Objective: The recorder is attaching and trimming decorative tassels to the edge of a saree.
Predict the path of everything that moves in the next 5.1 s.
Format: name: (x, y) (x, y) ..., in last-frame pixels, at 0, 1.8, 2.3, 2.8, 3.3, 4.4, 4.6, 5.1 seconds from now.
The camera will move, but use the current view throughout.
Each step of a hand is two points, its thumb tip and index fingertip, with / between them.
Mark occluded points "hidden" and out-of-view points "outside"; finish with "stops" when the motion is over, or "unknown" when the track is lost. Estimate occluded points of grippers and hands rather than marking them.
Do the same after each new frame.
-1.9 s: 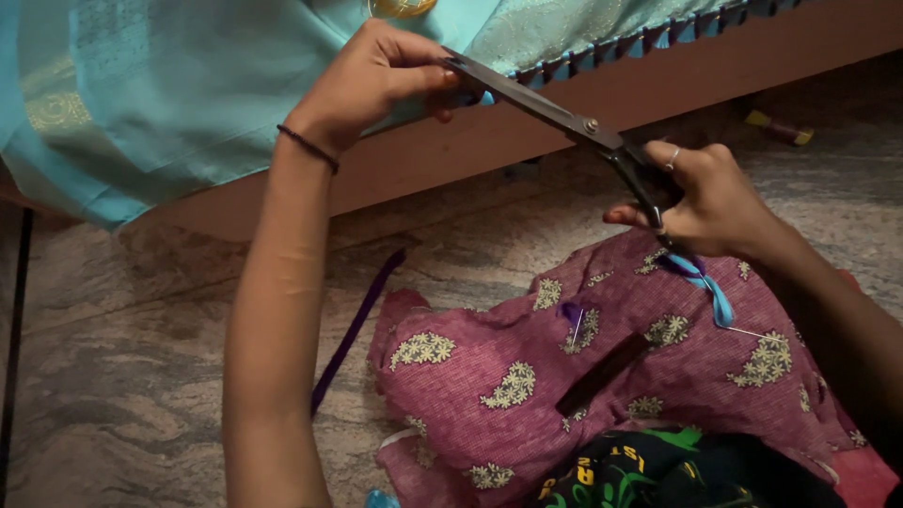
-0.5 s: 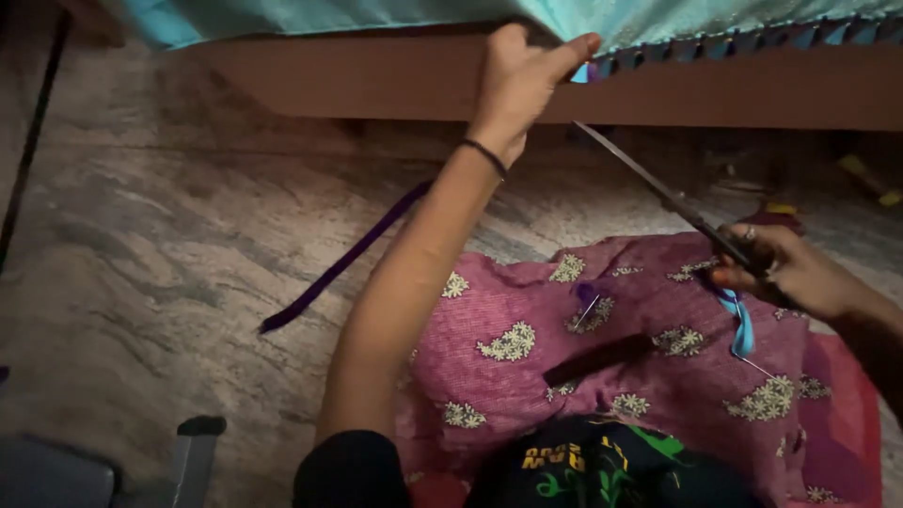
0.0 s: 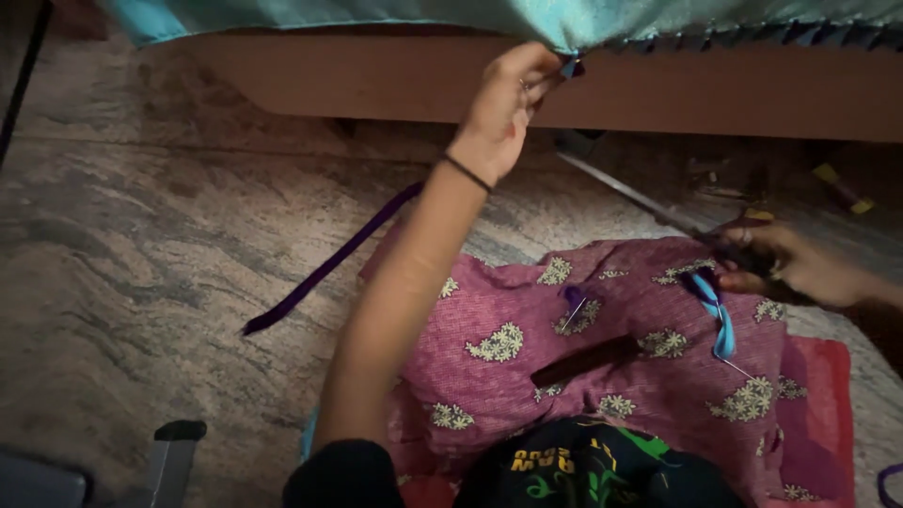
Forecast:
large black-handled scissors: (684, 227) hidden hidden hidden (614, 406) (613, 424) stops
turquoise saree with tassels: (402, 14) (412, 31) (411, 31) (400, 29) (398, 8) outside outside outside
left hand: (550, 60)/(556, 57) (567, 80)/(565, 76) (566, 84)/(565, 85) (560, 77)/(559, 80) (550, 85)/(547, 91) (543, 94)/(541, 87) (543, 98)/(544, 89) (532, 80)/(547, 71)

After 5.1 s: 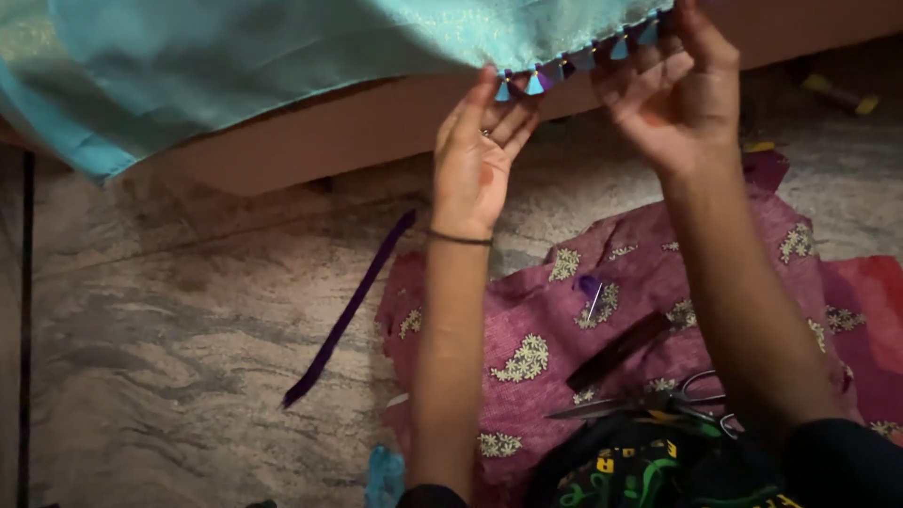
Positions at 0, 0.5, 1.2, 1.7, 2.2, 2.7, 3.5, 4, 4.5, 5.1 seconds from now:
turquoise saree with tassels: (332, 42) (333, 35) (341, 22) (338, 21) (332, 21) (334, 23) (339, 28) (340, 53) (317, 52) (331, 38)
left hand: (472, 91)/(486, 77) (475, 100)/(501, 84) (504, 110)/(514, 90) (440, 96)/(510, 51) (553, 79)/(564, 72) (524, 93)/(533, 87) (471, 108)/(547, 68) (580, 45)/(604, 34) (602, 60)/(611, 53) (539, 80)/(571, 58)
right hand: (687, 8)/(669, 30) (706, 3)/(686, 17) outside/(695, 17) outside outside/(765, 5) outside/(765, 10) outside/(764, 6) outside (702, 15)/(689, 38) (634, 69)/(636, 66)

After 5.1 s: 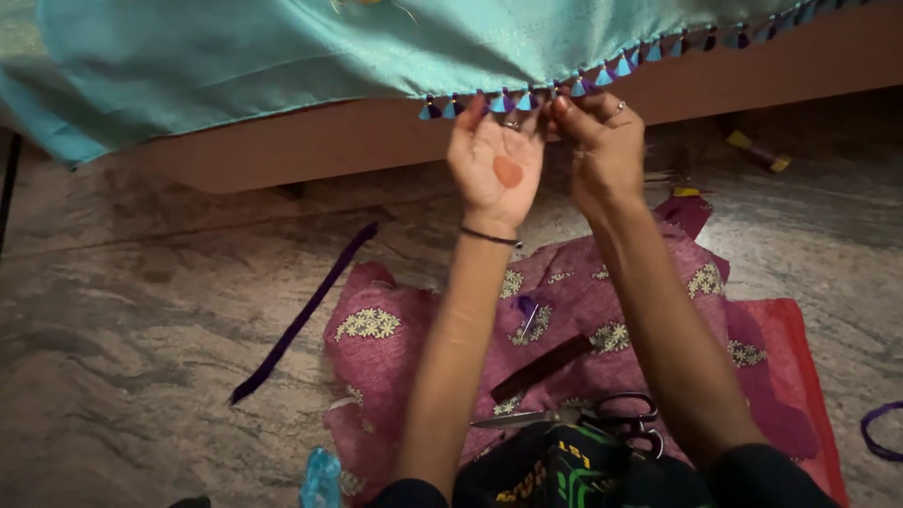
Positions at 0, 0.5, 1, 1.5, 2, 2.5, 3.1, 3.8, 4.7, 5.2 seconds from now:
turquoise saree with tassels: (303, 49) (306, 46) (308, 36) (305, 44) (223, 68) stops
needle with short purple thread bundle: (528, 308) (528, 308) (528, 308) (528, 308) (528, 308) (528, 308) (555, 286) (512, 318) (556, 284) (618, 279)
needle with long purple thread bundle: (635, 270) (635, 270) (635, 270) (635, 270) (635, 270) (635, 270) (635, 270) (656, 235) (621, 240) (642, 275)
needle with light blue thread bundle: (655, 301) (655, 301) (655, 301) (655, 301) (655, 301) (655, 301) (655, 301) (655, 252) (631, 242) (630, 312)
left hand: (474, 105)/(506, 89) (540, 105)/(547, 93) (473, 93)/(511, 82) (435, 114)/(509, 87) (552, 232)/(551, 177) (531, 338)/(522, 329) (534, 323)/(530, 321) (498, 354)/(481, 323) (524, 318)/(510, 281) (572, 311)/(566, 277)
right hand: (562, 103)/(564, 101) (823, 28)/(775, 50) outside (870, 6)/(870, 16) (749, 243)/(751, 243) (694, 350)/(703, 339) (689, 388)/(717, 378) (647, 255)/(676, 241) (650, 228)/(659, 226) (693, 269)/(698, 267)

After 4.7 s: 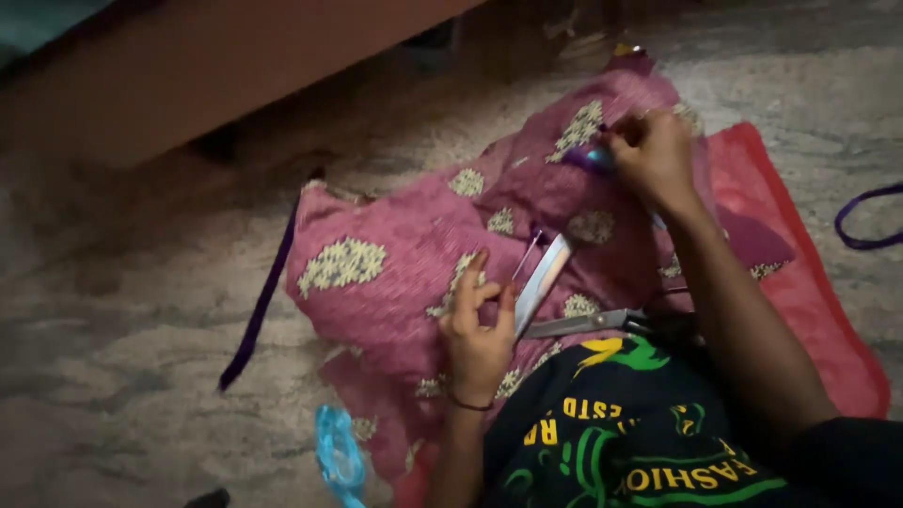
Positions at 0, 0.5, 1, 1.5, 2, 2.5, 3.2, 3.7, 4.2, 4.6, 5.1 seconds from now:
turquoise saree with tassels: (39, 23) (39, 23) (39, 23) (39, 23) (39, 23) (39, 23) outside outside outside outside outside
needle with short purple thread bundle: (535, 243) (597, 211) (530, 207) (474, 216) (428, 218) (417, 207) (364, 214) (320, 167) (338, 192) (325, 186) (315, 197)
needle with long purple thread bundle: (586, 152) (616, 196) stops
needle with light blue thread bundle: (600, 158) (620, 247) stops
left hand: (507, 284)/(481, 250) (555, 256)/(540, 219) (514, 250)/(493, 213) (449, 221)/(455, 196) (405, 226)/(408, 217) (380, 211)/(384, 195) (248, 99)/(257, 94) (247, 129)/(256, 139) (252, 127)/(262, 135) (252, 129)/(263, 137) (247, 122)/(262, 123)
right hand: (615, 132)/(624, 127) (673, 170)/(678, 165) (557, 239)/(541, 219) (473, 156)/(463, 145) (431, 165)/(425, 161) (436, 158)/(431, 153) (346, 169)/(332, 144) (298, 142)/(294, 138) (298, 139)/(297, 142) (294, 137)/(295, 140) (288, 134)/(293, 140)

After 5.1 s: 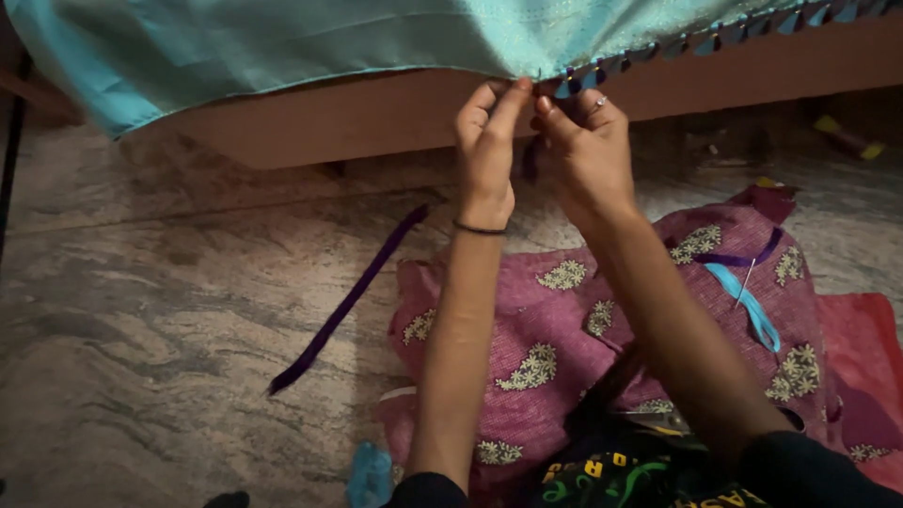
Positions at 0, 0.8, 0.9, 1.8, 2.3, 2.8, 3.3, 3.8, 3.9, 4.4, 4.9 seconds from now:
turquoise saree with tassels: (367, 37) (367, 35) (368, 32) (390, 2) (374, 6) (379, 3) (371, 35) (367, 45) (368, 46) (354, 62) (356, 51)
needle with short purple thread bundle: (532, 155) (538, 143) (534, 145) (528, 158) (533, 162) (537, 137) (541, 107) (539, 113) (548, 96) (549, 111) (527, 94)
left hand: (523, 84)/(529, 89) (534, 79)/(539, 89) (533, 78)/(536, 90) (518, 75)/(532, 110) (510, 81)/(524, 130) (545, 113)/(544, 79) (533, 97)/(542, 98) (524, 115)/(542, 89) (528, 119)/(546, 84) (527, 98)/(542, 70) (506, 126)/(485, 63)
right hand: (544, 101)/(546, 106) (549, 107)/(551, 107) (548, 107)/(564, 99) (527, 105)/(523, 99) (529, 117)/(523, 114) (559, 87)/(567, 81) (541, 58)/(537, 52) (557, 38)/(563, 28) (568, 38)/(578, 29) (604, 117)/(613, 109) (707, 324)/(725, 321)

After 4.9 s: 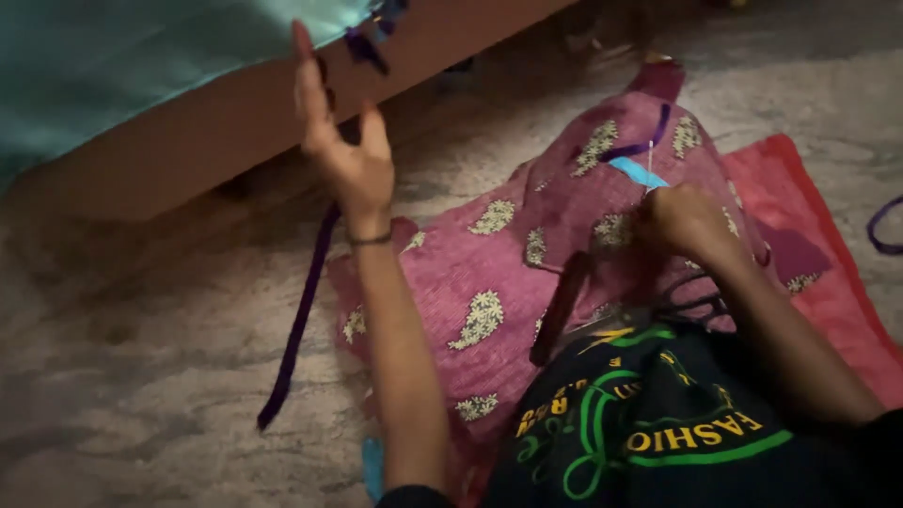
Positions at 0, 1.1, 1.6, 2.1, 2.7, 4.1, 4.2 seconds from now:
turquoise saree with tassels: (162, 49) (162, 49) (162, 49) (162, 49) (120, 70) (89, 105) (93, 109)
needle with short purple thread bundle: (365, 49) (365, 49) (365, 49) (365, 49) (379, 101) (357, 96) (359, 97)
needle with long purple thread bundle: (649, 144) (572, 153) (537, 133) (534, 140) (458, 145) (397, 117) (398, 119)
left hand: (364, 98)/(308, 40) (547, 146)/(546, 129) (515, 147)/(508, 143) (372, 89)/(372, 94) (378, 61)/(388, 81) (376, 97)/(399, 105) (375, 97)/(398, 105)
right hand: (631, 224)/(646, 216) (583, 125)/(581, 115) (549, 112)/(546, 104) (535, 115)/(534, 107) (467, 117)/(453, 100) (413, 75)/(400, 81) (415, 76)/(402, 81)

